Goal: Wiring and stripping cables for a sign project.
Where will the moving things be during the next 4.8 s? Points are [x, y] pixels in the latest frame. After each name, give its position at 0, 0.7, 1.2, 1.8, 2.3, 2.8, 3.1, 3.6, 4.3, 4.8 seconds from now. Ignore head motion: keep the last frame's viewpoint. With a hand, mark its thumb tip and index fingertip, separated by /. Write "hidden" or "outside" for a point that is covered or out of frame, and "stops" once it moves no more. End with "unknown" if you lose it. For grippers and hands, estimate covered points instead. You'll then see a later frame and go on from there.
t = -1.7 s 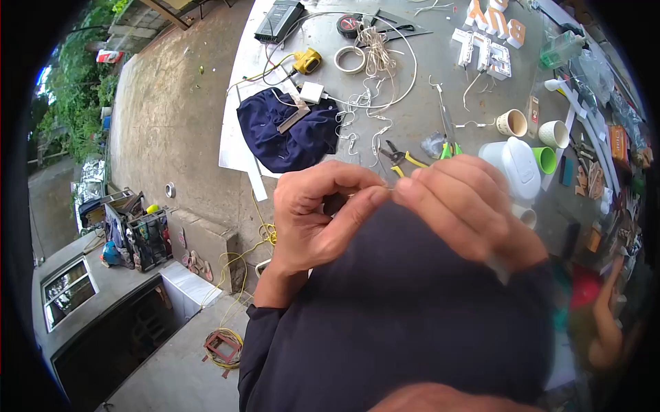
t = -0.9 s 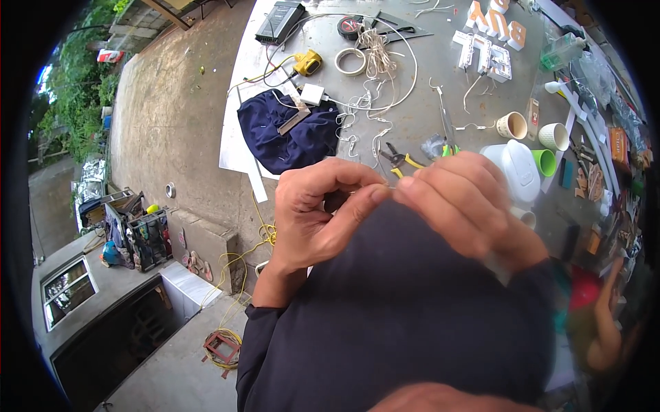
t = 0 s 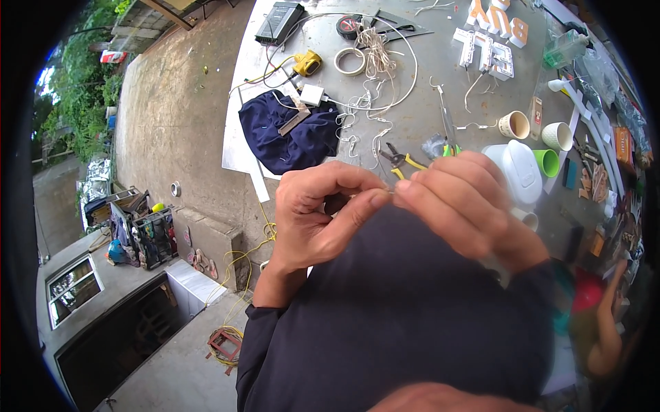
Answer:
short piece of clear-insulated wire: [390, 192] [353, 177] [358, 175] [292, 182] [313, 180] [279, 175] [302, 180] [277, 171] [296, 169] [295, 171]
left hand: [379, 194]/[376, 189] [369, 175]/[370, 171] [347, 175]/[347, 165] [298, 202]/[295, 200] [300, 182]/[298, 177] [290, 183]/[285, 182] [291, 181]/[287, 177] [289, 178]/[285, 172] [290, 170]/[286, 164] [290, 174]/[286, 166]
right hand: [416, 188]/[410, 182] [401, 191]/[410, 172] [364, 184]/[369, 179] [331, 208]/[301, 197] [325, 187]/[326, 180] [328, 194]/[300, 184] [324, 183]/[313, 176] [331, 182]/[308, 163] [309, 178]/[318, 177] [314, 172]/[307, 166]

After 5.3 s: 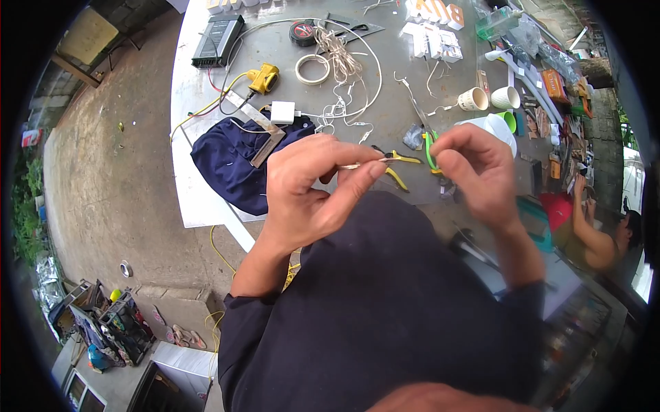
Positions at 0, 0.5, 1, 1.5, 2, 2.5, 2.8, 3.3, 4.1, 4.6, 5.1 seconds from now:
short piece of clear-insulated wire: [353, 166] [393, 158] [433, 160] [445, 139] [427, 122] [399, 37] [386, 6] hidden hidden hidden hidden
short piece of clear-insulated wire: [247, 130] [247, 130] [247, 130] [247, 130] [247, 130] [247, 130] [247, 130] [247, 130] [247, 130] [248, 128] [283, 151]
left hand: [377, 167]/[372, 152] [375, 105]/[391, 93] [435, 116]/[438, 110] [450, 108]/[444, 98] [425, 97]/[409, 88] [321, 256]/[321, 259] [327, 295]/[323, 298] [339, 238]/[332, 240] [266, 155]/[262, 152] [258, 132]/[258, 126] [283, 156]/[282, 146]
right hand: [435, 155]/[434, 151] [438, 151]/[429, 151] [438, 180]/[431, 181] [449, 170]/[447, 172] [438, 148]/[435, 147] [400, 51]/[397, 54] [385, 15]/[393, 21] [395, 112]/[392, 111] [424, 161]/[425, 153] [424, 181]/[428, 173] [417, 186]/[421, 179]

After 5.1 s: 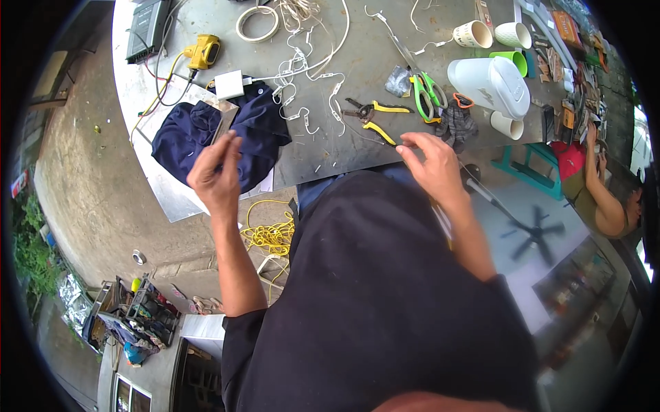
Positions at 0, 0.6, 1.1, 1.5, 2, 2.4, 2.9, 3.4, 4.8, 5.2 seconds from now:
short piece of clear-insulated wire: [231, 139] [404, 161] [390, 163] [391, 179] [462, 178] [494, 178] [496, 187] [450, 213] [436, 191] [430, 185]
left hand: [235, 142]/[231, 132] [399, 167]/[392, 156] [356, 148]/[364, 145] [370, 152]/[364, 141] [434, 172]/[427, 153] [462, 185]/[471, 172] [461, 187]/[468, 185] [431, 218]/[432, 214] [428, 195]/[429, 196] [425, 185]/[425, 186]
right hand: [404, 148]/[409, 138] [409, 143]/[399, 138] [415, 185]/[404, 183] [423, 148]/[419, 134] [456, 157]/[464, 150] [472, 173]/[487, 167] [473, 175]/[493, 170] [452, 213]/[449, 205] [437, 185]/[436, 187] [434, 173]/[436, 176]

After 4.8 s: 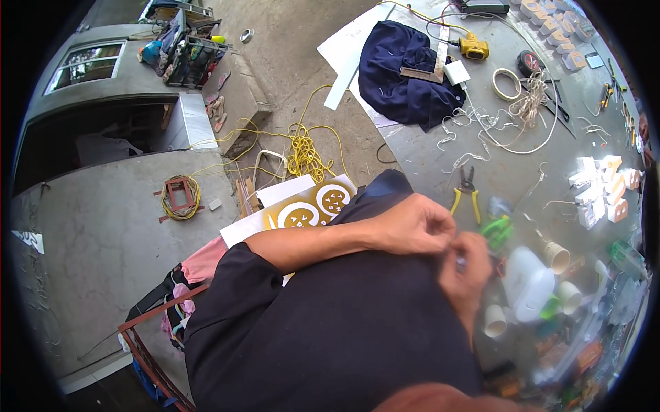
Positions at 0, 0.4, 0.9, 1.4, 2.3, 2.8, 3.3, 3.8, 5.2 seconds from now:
short piece of clear-insulated wire: [457, 239] [461, 229] [456, 222] [474, 214] [469, 209] [458, 178] [463, 128] [431, 125] [433, 116]
left hand: [446, 239]/[444, 243] [456, 230]/[452, 233] [447, 226]/[446, 230] [469, 211]/[468, 213] [457, 209]/[459, 211] [444, 180]/[451, 180] [445, 136]/[456, 126] [432, 125]/[436, 119] [422, 99]/[422, 92]
right hand: [452, 248]/[455, 243] [461, 239]/[464, 238] [452, 234]/[454, 233] [477, 223]/[481, 217] [465, 222]/[466, 218] [448, 194]/[450, 186] [451, 157]/[471, 139] [430, 137]/[431, 151] [449, 147]/[448, 147]

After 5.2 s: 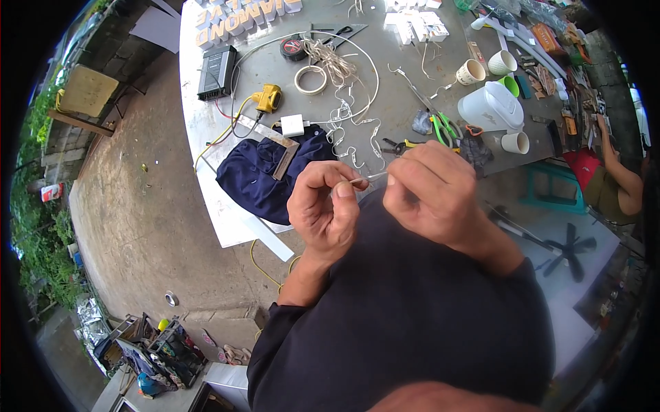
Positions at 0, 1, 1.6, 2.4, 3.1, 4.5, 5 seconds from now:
short piece of clear-insulated wire: [369, 178] [423, 158] [432, 156] [423, 161] [410, 142] [419, 188] [415, 180]
yellow-handled wire stripper: [401, 148] [401, 148] [401, 148] [396, 155] [443, 151] [449, 195] [439, 188]
left hand: [350, 182]/[340, 179] [420, 162]/[421, 156] [428, 158]/[425, 160] [417, 134]/[414, 141] [399, 140]/[398, 135] [423, 192]/[409, 187] [413, 177]/[411, 181]
right hand: [399, 172]/[405, 175] [434, 157]/[436, 148] [442, 153]/[442, 151] [411, 176]/[409, 156] [440, 177]/[451, 163] [452, 220]/[471, 199] [442, 219]/[454, 197]

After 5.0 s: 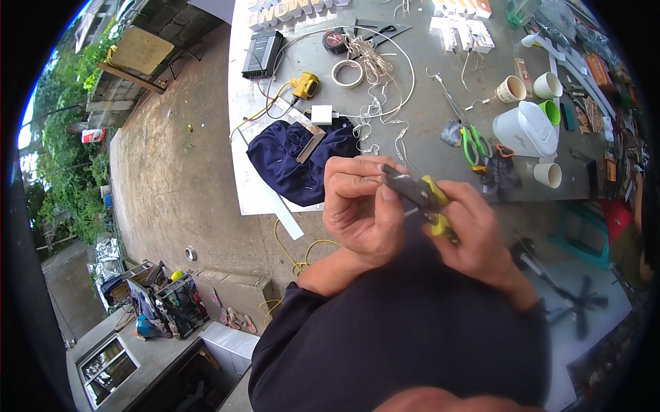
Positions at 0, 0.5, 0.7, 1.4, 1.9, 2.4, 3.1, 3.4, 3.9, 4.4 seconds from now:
short piece of clear-insulated wire: [384, 183] [387, 171] [390, 157] [401, 144] [402, 143] [404, 142] [370, 201] [374, 200] [383, 163] [391, 214]
yellow-handled wire stripper: [425, 199] [426, 192] [430, 183] [434, 177] [434, 175] [436, 177] [513, 154] [440, 195] [466, 171] [449, 214]
left hand: [382, 180]/[378, 184] [392, 173]/[383, 177] [394, 163]/[387, 164] [405, 151]/[401, 148] [404, 148]/[404, 145] [406, 148]/[411, 152] [326, 180]/[341, 181] [335, 174]/[351, 175] [410, 166]/[364, 163] [413, 204]/[368, 206]
right hand: [428, 232]/[442, 211] [428, 223]/[436, 204] [430, 215]/[440, 198] [438, 202]/[445, 184] [440, 203]/[449, 186] [440, 203]/[451, 186] [487, 190]/[491, 187] [441, 220]/[455, 208] [495, 218]/[480, 220] [472, 250]/[475, 242]

